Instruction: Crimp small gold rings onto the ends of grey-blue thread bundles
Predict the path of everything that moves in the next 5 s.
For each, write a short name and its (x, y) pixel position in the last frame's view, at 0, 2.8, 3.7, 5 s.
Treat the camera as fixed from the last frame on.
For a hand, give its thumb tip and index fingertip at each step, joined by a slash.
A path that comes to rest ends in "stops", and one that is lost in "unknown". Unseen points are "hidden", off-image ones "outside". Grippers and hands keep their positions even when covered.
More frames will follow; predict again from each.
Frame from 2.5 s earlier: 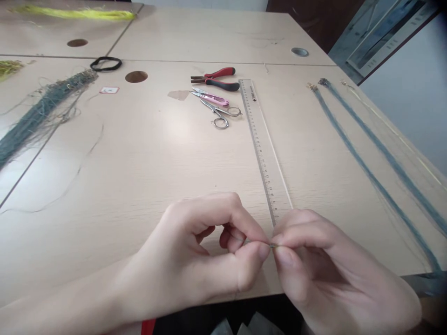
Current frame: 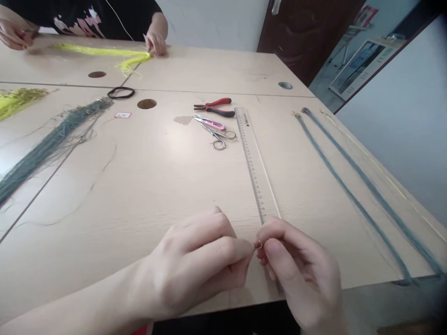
grey-blue thread with gold tip: (257, 246) (361, 229) hidden hidden
right hand: (268, 235)/(259, 256) (382, 243)/(351, 238) (328, 322)/(322, 318) outside/(261, 309)

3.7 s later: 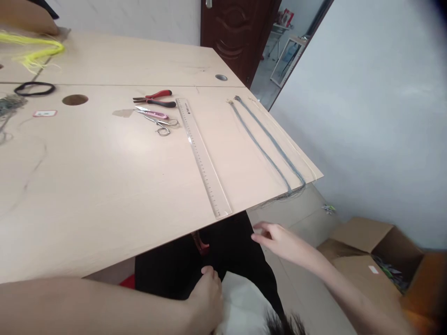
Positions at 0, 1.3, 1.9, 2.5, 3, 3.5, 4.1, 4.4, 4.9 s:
grey-blue thread with gold tip: hidden hidden hidden (252, 151) (238, 125) (235, 106) hidden hidden hidden
single grey-blue thread: (27, 184) (27, 184) (27, 184) (27, 184) (27, 184) (27, 184) (27, 184) outside (112, 202)
left hand: (207, 325)/(211, 301) (204, 322)/(215, 307) (221, 277)/(219, 268) (245, 240)/(252, 243) (179, 194)/(186, 191) (186, 203)/(199, 193) (79, 157)/(88, 151) (47, 141)/(36, 134) (169, 204)/(151, 176)
right hand: (253, 230)/(253, 233) (227, 257)/(216, 243) (258, 227)/(249, 223) (260, 166)/(255, 166) (249, 139)/(248, 141) (234, 117)/(234, 119) (149, 117)/(152, 114) (161, 113)/(164, 111) (141, 119)/(143, 117)

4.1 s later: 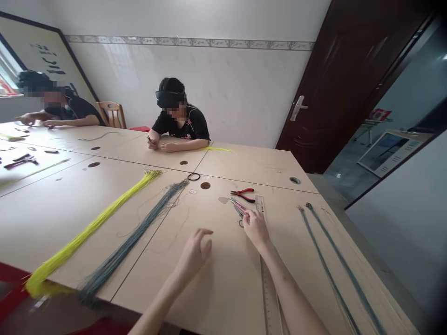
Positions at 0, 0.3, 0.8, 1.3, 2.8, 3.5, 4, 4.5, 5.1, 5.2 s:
single grey-blue thread: (170, 243) (157, 244) (207, 270) (205, 276) (211, 283) (206, 290) (208, 283) (211, 283) (211, 287) (211, 289)
left hand: (209, 239)/(211, 234) (197, 218)/(194, 211) (239, 301)/(233, 266) (245, 316)/(242, 280) outside/(195, 326) outside unknown
right hand: (242, 216)/(243, 212) (249, 212)/(250, 210) (238, 217)/(239, 214) (203, 241)/(204, 236) (214, 249)/(214, 245) stops

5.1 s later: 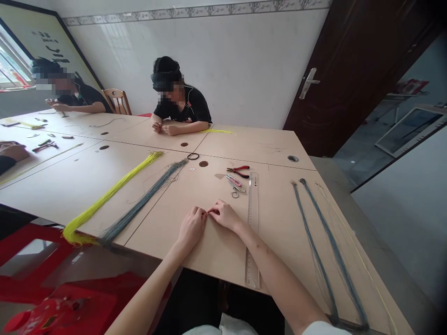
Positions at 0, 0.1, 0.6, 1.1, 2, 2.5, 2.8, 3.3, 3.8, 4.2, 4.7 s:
single grey-blue thread: (203, 242) (203, 243) (205, 238) (211, 207) (218, 200) (254, 175) (258, 176) (255, 173) (256, 174) (259, 179) (260, 182)
left hand: (207, 216)/(205, 215) (207, 216)/(205, 215) (209, 206)/(209, 208) (236, 161)/(236, 169) (248, 168)/(249, 172) (247, 180)/(249, 183) (250, 181)/(250, 188) (245, 177)/(249, 181) (244, 179)/(252, 182) (249, 182)/(255, 188) (254, 183)/(251, 192)
right hand: (207, 212)/(208, 210) (207, 212)/(207, 210) (208, 208)/(208, 205) (240, 165)/(235, 165) (265, 164)/(257, 164) (260, 173)/(255, 168) (262, 171)/(257, 180) (263, 172)/(259, 175) (258, 176)/(258, 179) (262, 181)/(258, 182) (264, 181)/(263, 187)

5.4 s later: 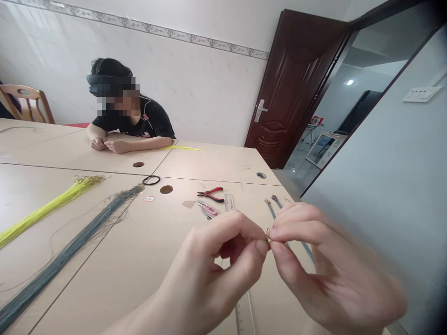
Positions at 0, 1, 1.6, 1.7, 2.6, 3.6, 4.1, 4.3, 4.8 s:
single grey-blue thread: (268, 239) (283, 279) (301, 328) (296, 322) (298, 309) (281, 286) outside outside outside
left hand: (251, 241)/(261, 260) (263, 286)/(275, 306) (269, 323)/(282, 329) (271, 327)/(282, 331) (276, 321)/(282, 327) (264, 298)/(276, 316) (277, 280)/(294, 286) (271, 282)/(295, 296) (256, 317)/(259, 334)
right hand: (274, 240)/(272, 246) (284, 280)/(291, 302) (311, 332)/outside (308, 326)/outside (295, 309)/(306, 330) (281, 291)/(289, 310) (304, 277)/(300, 287) (306, 288)/(306, 301) (279, 301)/(274, 303)

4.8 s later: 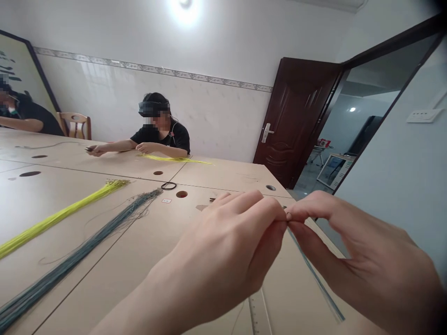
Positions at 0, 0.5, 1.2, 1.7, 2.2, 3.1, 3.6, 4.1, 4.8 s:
single grey-blue thread: (241, 307) (255, 271) (277, 284) (282, 287) (284, 297) (278, 331) (283, 334) (283, 332) (282, 327)
left hand: (273, 225)/(276, 240) (270, 215)/(280, 221) (302, 231)/(306, 240) (303, 231)/(319, 245) (296, 237)/(316, 253) (293, 243)/(305, 253) (291, 243)/(311, 253) (295, 247)/(311, 262) (297, 244)/(311, 254)
right hand: (289, 221)/(286, 222) (286, 222)/(283, 229) (309, 243)/(315, 258) (309, 243)/(314, 255) (309, 234)/(317, 249) (319, 236)/(319, 244) (316, 238)/(318, 247) (322, 244)/(326, 253) (315, 237)/(319, 247)

